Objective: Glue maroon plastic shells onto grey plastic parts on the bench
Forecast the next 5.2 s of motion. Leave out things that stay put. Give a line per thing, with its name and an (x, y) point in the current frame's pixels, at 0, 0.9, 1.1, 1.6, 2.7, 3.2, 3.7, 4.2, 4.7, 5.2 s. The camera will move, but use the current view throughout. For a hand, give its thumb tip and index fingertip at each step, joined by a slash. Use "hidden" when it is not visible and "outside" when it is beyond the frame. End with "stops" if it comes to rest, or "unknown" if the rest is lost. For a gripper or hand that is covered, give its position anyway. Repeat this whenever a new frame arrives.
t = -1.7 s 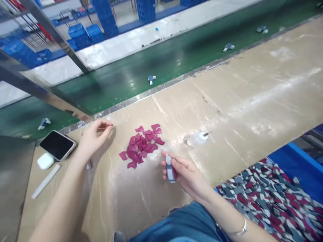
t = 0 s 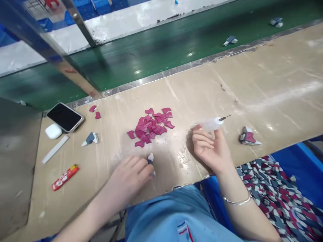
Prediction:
clear glue bottle with needle tip: (209, 126) (178, 162) (179, 161) (174, 167) hidden (173, 168) (184, 161) (203, 126) stops
grey and white plastic part: (150, 162) (152, 164) (152, 164) (151, 164) (150, 165) (149, 166) (146, 166) (139, 167) (145, 166) (144, 165)
maroon plastic shell: hidden hidden hidden hidden hidden hidden hidden hidden (153, 133) (143, 166)
left hand: (149, 168)/(150, 167) (154, 171)/(149, 167) (154, 171)/(149, 167) (152, 170)/(147, 168) (151, 170)/(144, 166) (150, 170)/(145, 155) (149, 170)/(144, 150) (145, 170)/(140, 151) (151, 173)/(144, 150) (148, 171)/(145, 150)
right hand: (214, 120)/(196, 133) (162, 168)/(166, 158) (163, 170)/(168, 158) (160, 175)/(163, 160) unknown

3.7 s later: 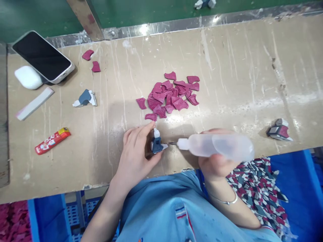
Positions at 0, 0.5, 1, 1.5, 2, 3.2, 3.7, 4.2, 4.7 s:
clear glue bottle with needle tip: (220, 146) (252, 104) stops
grey and white plastic part: (157, 143) (148, 144) (155, 144) (152, 141) (150, 142) (150, 147) (151, 148) (153, 148) (158, 150)
maroon plastic shell: hidden hidden (172, 104) (154, 143) (153, 143) (149, 149) (149, 150) (151, 150) (161, 155)
left hand: (157, 147)/(157, 124) (153, 147)/(149, 126) (160, 151)/(155, 125) (156, 149)/(155, 124) (155, 150)/(154, 125) (160, 153)/(152, 125) (160, 155)/(155, 126) (161, 154)/(156, 125) (162, 160)/(150, 117)
right hand: (213, 149)/(201, 135) (236, 110)/(204, 112) (181, 113)/(174, 112) (160, 153)/(150, 152) (160, 151)/(149, 152) (158, 158)/(160, 152) (158, 160)/(159, 157) (158, 159)/(163, 157) (157, 156)/(149, 141)

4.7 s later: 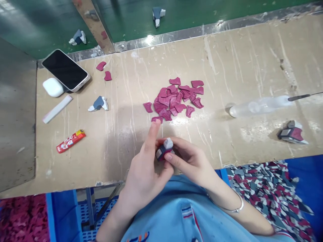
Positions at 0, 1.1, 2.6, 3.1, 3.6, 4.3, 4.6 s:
clear glue bottle with needle tip: (259, 106) (259, 106) (259, 106) (259, 106) (249, 107) (201, 156) (203, 158)
grey and white plastic part: (165, 150) (177, 151) (256, 136) stops
grey and white plastic part: (158, 15) (158, 15) hidden hidden hidden (155, 147) (156, 147)
maroon plastic shell: (167, 155) (176, 158) (259, 137) stops
left hand: (168, 160)/(157, 120) (186, 159)/(167, 156) unknown
right hand: (163, 155)/(156, 142) (180, 152)/(173, 148) outside/(302, 138) (301, 120)/(242, 117) (273, 94)/(241, 110) (180, 164)/(191, 146) (181, 163)/(189, 148)

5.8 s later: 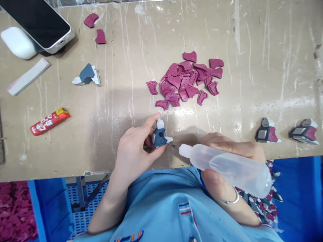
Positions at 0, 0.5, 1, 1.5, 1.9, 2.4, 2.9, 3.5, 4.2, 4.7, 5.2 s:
clear glue bottle with needle tip: (230, 169) (214, 172) (225, 159) (246, 154) (284, 100) stops
grey and white plastic part: (160, 135) (160, 136) (160, 136) (159, 137) (161, 137) (161, 135) (163, 133) (162, 130) (163, 133) (169, 135) (172, 137)
maroon plastic shell: (213, 88) (213, 88) (213, 88) (213, 88) (213, 88) (212, 87) (168, 132) (163, 133) (162, 135) (167, 143) (170, 145)
left hand: (160, 141)/(161, 114) (158, 142)/(162, 116) (159, 141)/(161, 115) (160, 140)/(162, 116) (161, 140)/(163, 115) (163, 137)/(164, 114) (161, 137)/(166, 114) (171, 147)/(165, 106) (170, 139)/(164, 115) (170, 142)/(164, 125) (175, 142)/(166, 139)
right hand: (204, 165)/(201, 155) (185, 170)/(194, 157) (191, 156)/(197, 160) (243, 157)/(219, 142) (300, 110)/(280, 93) (214, 89)/(203, 86) (174, 144)/(160, 141) (179, 146)/(158, 144) (167, 148)/(196, 139) (178, 140)/(167, 129) (179, 144)/(171, 134)

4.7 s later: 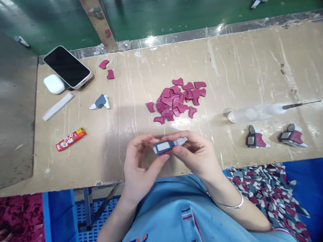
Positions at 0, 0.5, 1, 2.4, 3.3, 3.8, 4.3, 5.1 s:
grey and white plastic part: (168, 145) (170, 147) (167, 147) (173, 148) (252, 141) stops
grey and white plastic part: (257, 3) (257, 3) (257, 3) (257, 3) (257, 3) (257, 3) (257, 3) outside
maroon plastic shell: (165, 153) (168, 154) (166, 153) (173, 156) (256, 143) stops
left hand: (167, 152)/(160, 138) (170, 150)/(163, 149) (168, 149)/(158, 154) (174, 166)/(164, 144) (128, 155)/(124, 144) (121, 98)/(118, 92) (146, 23)/(132, 8) (138, 70)/(144, 61)
right hand: (170, 149)/(163, 141) (171, 152)/(165, 144) (169, 150)/(162, 139) (182, 151)/(163, 150) (281, 143)/(292, 129) outside (247, 150)/(241, 149) outside/(231, 123)

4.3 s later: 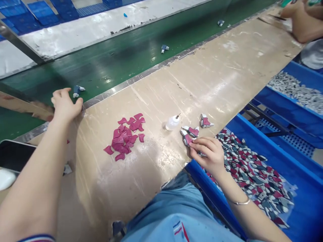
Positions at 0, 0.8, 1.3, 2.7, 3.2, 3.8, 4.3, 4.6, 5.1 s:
clear glue bottle with needle tip: (173, 123) (173, 123) (166, 132) (147, 170) (148, 173) (147, 174) (149, 179) (150, 179) (154, 175)
grey and white plastic part: (78, 90) (93, 126) (115, 204) (128, 178) stops
left hand: (86, 98)/(73, 92) (90, 130)/(93, 122) (118, 214)/(113, 198) (136, 179)/(124, 164) stops
right hand: (191, 146)/(188, 148) (190, 131)/(160, 142) (163, 121)/(159, 135) (136, 182)/(136, 165) (137, 183)/(136, 168) (137, 183)/(134, 167) (139, 186)/(135, 174) (140, 186)/(137, 174) (144, 181)/(141, 167)

